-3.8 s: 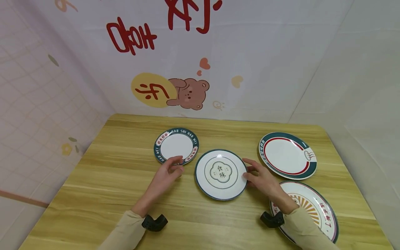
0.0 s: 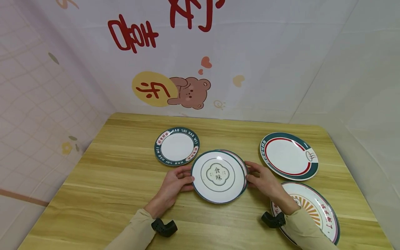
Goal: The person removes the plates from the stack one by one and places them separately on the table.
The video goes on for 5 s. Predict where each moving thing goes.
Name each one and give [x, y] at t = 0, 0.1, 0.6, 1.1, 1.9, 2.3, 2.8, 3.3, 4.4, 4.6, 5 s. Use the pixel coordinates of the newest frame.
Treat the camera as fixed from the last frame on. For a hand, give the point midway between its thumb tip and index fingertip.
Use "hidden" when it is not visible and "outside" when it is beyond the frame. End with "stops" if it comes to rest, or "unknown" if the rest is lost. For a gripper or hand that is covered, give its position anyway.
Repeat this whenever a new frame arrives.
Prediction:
white plate with flower emblem: [218, 176] [218, 176] [217, 175] [211, 174] [192, 169] [181, 165] [166, 160] [152, 154] [130, 149] [127, 149] [126, 150]
left hand: [193, 173] [193, 174] [192, 173] [184, 173] [164, 168] [153, 165] [138, 161] [125, 159] [105, 159] [103, 158] [102, 157]

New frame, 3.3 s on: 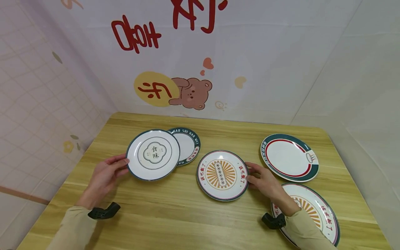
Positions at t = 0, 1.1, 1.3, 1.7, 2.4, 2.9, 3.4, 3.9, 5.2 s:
white plate with flower emblem: [153, 154] [132, 149] [129, 148] [128, 149] [133, 149] stops
left hand: [126, 159] [107, 158] [105, 158] [103, 156] [109, 152] [109, 152] [133, 153] [153, 158] [191, 175]

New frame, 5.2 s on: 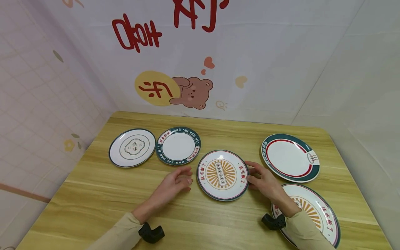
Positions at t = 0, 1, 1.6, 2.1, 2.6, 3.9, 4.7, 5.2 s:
white plate with orange sunburst: [223, 175] [223, 174] [222, 178] [221, 181] [220, 182] [208, 182] [187, 182] [175, 185]
left hand: [191, 175] [196, 177] [195, 176] [195, 177] [196, 178] [183, 177] [161, 177] [150, 179]

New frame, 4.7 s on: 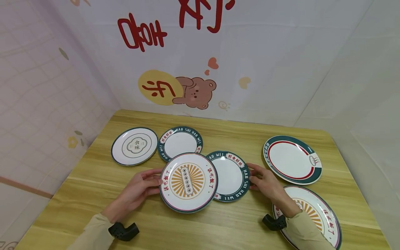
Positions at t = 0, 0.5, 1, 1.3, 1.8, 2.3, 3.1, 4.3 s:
white plate with orange sunburst: [189, 182] [177, 185] [167, 191] [163, 192] [154, 195] [154, 197] [161, 196] [162, 196]
left hand: [163, 176] [152, 178] [144, 181] [140, 183] [131, 185] [132, 186] [137, 187] [153, 174]

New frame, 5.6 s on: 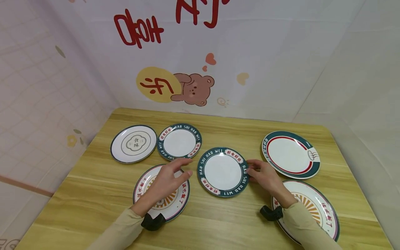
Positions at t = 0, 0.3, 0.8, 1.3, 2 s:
plate with teal lettered rim: [223, 172] [223, 172] [225, 166] [227, 155] [229, 149]
right hand: [248, 167] [248, 168] [251, 163] [252, 153] [253, 149]

